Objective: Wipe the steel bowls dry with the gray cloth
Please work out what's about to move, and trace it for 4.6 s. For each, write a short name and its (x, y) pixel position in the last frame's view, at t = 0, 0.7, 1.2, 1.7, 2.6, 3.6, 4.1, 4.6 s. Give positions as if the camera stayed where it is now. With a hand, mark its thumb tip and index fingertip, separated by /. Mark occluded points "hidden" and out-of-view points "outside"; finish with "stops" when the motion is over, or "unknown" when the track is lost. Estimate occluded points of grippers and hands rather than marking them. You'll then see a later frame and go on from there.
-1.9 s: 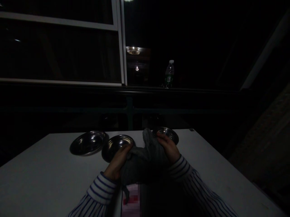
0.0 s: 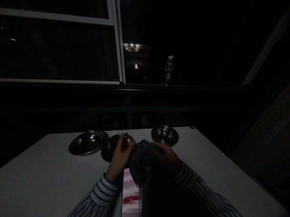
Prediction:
gray cloth: (143, 158) (143, 150) (149, 149) (154, 148) (121, 150) (118, 149) (120, 161) (119, 161)
round steel bowl: (116, 148) (116, 148) (118, 146) (120, 144) (122, 144) (117, 145) (115, 148) (112, 147)
left hand: (135, 143)/(133, 137) (135, 144)/(147, 150) (126, 164)/(130, 157) (119, 148)/(121, 146) (117, 143)/(121, 143) (112, 142)/(116, 140) (101, 146)/(106, 142) (98, 146)/(105, 141)

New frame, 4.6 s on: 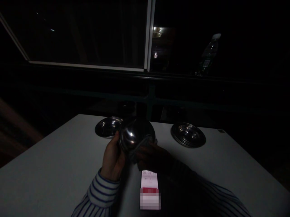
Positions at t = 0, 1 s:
gray cloth: (141, 151) (145, 133)
left hand: (123, 132)/(128, 128) (130, 133)/(133, 145)
right hand: (139, 166)/(134, 163) (141, 143)/(139, 132)

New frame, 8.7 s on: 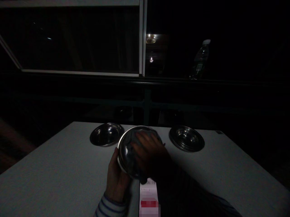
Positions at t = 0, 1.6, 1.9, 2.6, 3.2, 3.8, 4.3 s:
gray cloth: (138, 152) hidden hidden (162, 148) (156, 153) (145, 162) (146, 150)
round steel bowl: (138, 152) (145, 142) (142, 143) (143, 144) (143, 144) (143, 144) hidden
left hand: (125, 154)/(122, 144) (144, 145)/(145, 145) (156, 155)/(154, 155) (164, 156)/(166, 146) (143, 127)/(148, 129) (135, 155)/(136, 149) (136, 134)/(136, 144)

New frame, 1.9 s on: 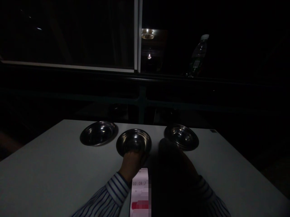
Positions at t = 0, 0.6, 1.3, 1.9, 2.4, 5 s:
gray cloth: hidden (154, 149) (147, 154) (135, 164) (137, 151) hidden
left hand: (148, 155)/(147, 154) (155, 157)/(158, 146) (134, 126)/(140, 128) (124, 157)/(126, 151) (126, 134)/(127, 144) (115, 142)/(120, 142)

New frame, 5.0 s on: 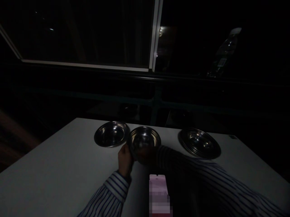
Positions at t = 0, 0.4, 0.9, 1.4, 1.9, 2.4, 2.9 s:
gray cloth: hidden hidden (141, 145) (138, 159) (137, 158) (135, 143) hidden
round steel bowl: (145, 143) (146, 147) (144, 145) (144, 145) (147, 146) (151, 145) (148, 149)

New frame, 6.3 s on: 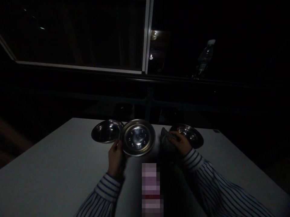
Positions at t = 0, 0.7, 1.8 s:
gray cloth: (167, 143) (188, 175) hidden
round steel bowl: (138, 137) (149, 144) (154, 136)
left hand: (122, 141)/(122, 137) (136, 145)/(136, 141) unknown
right hand: (168, 138)/(167, 134) (198, 174)/(189, 162) (208, 134)/(202, 132)

